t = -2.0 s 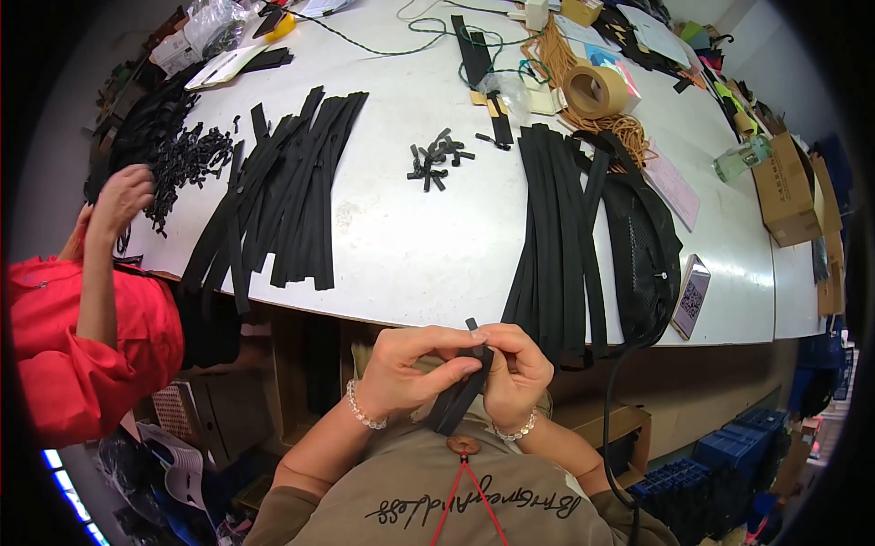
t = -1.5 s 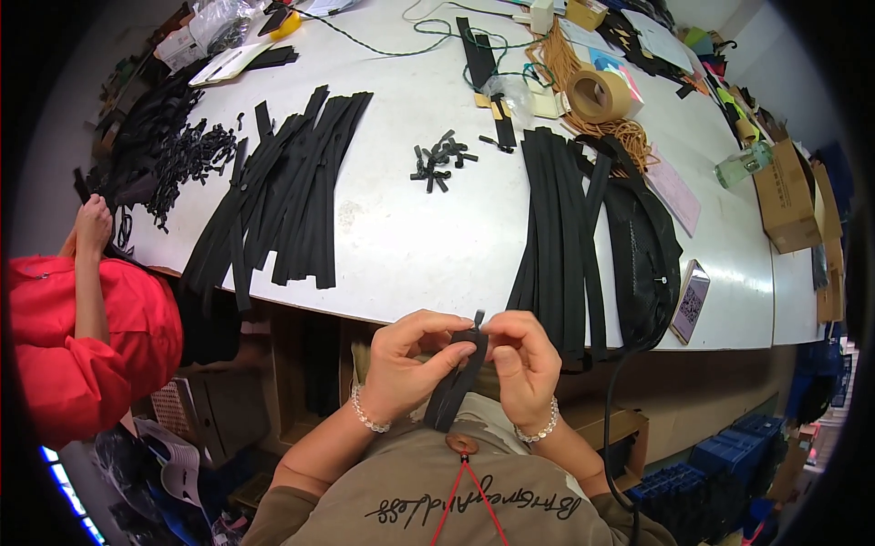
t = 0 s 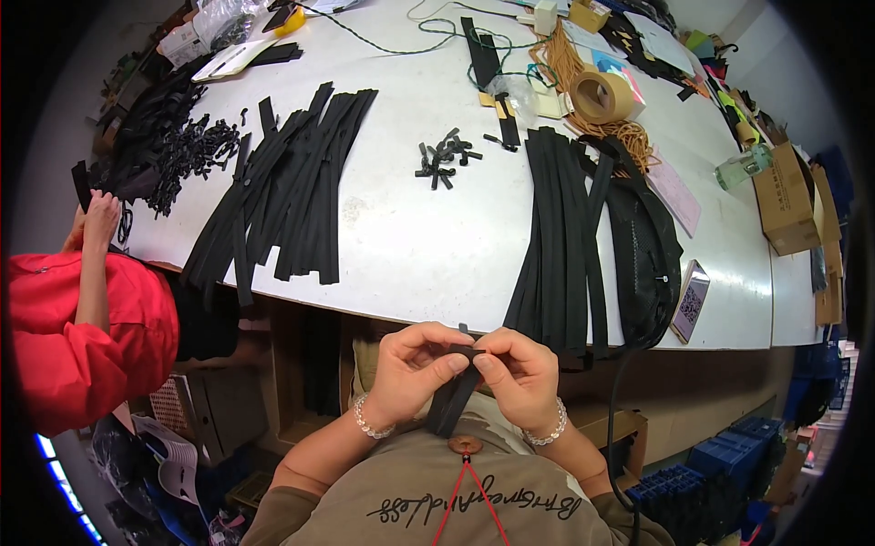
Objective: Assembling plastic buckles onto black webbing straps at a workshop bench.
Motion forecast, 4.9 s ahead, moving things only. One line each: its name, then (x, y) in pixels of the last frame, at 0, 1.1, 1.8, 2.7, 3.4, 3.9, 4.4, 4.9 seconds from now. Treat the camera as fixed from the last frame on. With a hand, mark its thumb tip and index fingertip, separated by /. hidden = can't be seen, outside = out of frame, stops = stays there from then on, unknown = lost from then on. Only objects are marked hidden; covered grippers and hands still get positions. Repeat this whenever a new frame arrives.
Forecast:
black webbing strap: (453, 396) (464, 397) (465, 457) (450, 435) (458, 413) stops
small black plastic buckle with tab: (466, 334) (472, 336) (487, 409) hidden hidden hidden hidden (466, 369)
left hand: (464, 365)/(467, 345) (465, 363)/(456, 348) (478, 427)/(476, 416) (448, 378)/(461, 359) (458, 362)/(467, 354) (455, 366)/(465, 360) (455, 367)/(462, 365) (457, 378)/(460, 358)
right hand: (481, 360)/(481, 363) outside (486, 438)/(493, 427) (476, 400)/(469, 403) (479, 371)/(486, 393) (472, 377)/(484, 396) (469, 376)/(481, 391) (475, 381)/(484, 387)

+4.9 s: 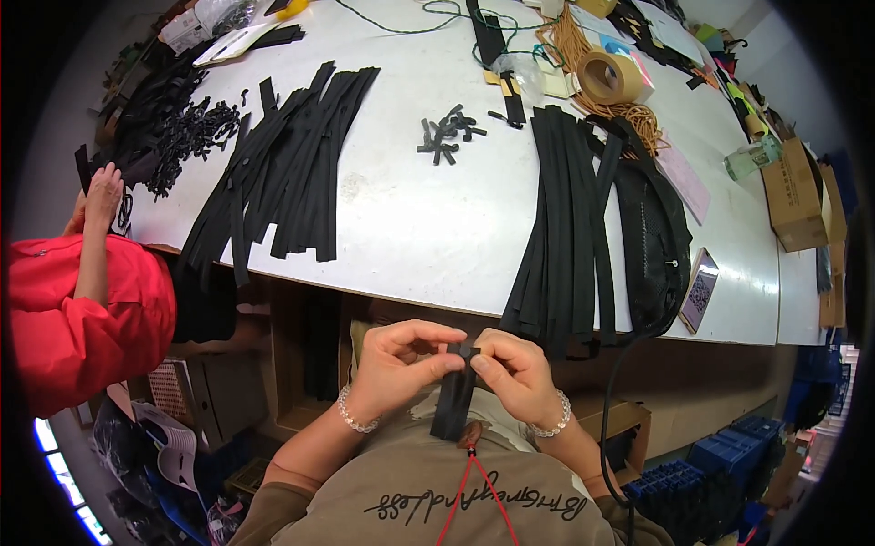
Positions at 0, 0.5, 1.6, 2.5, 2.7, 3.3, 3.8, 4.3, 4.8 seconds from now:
black webbing strap: (453, 399) (455, 408) (450, 406) (456, 395) (459, 384) stops
left hand: (457, 360)/(461, 338) (456, 382)/(453, 373) (458, 372)/(457, 353) (460, 349)/(462, 342) (464, 335)/(464, 332) (462, 327)/(464, 327) (465, 323)/(469, 324) (464, 325)/(468, 324) (456, 326)/(459, 325)
right hand: (476, 363)/(485, 370) (477, 383)/(480, 369) (478, 368)/(482, 372) (480, 348)/(478, 353) (481, 335)/(478, 339) (483, 329)/(477, 328) (482, 326)/(475, 322) (478, 326)/(473, 323) (472, 338)/(468, 331)

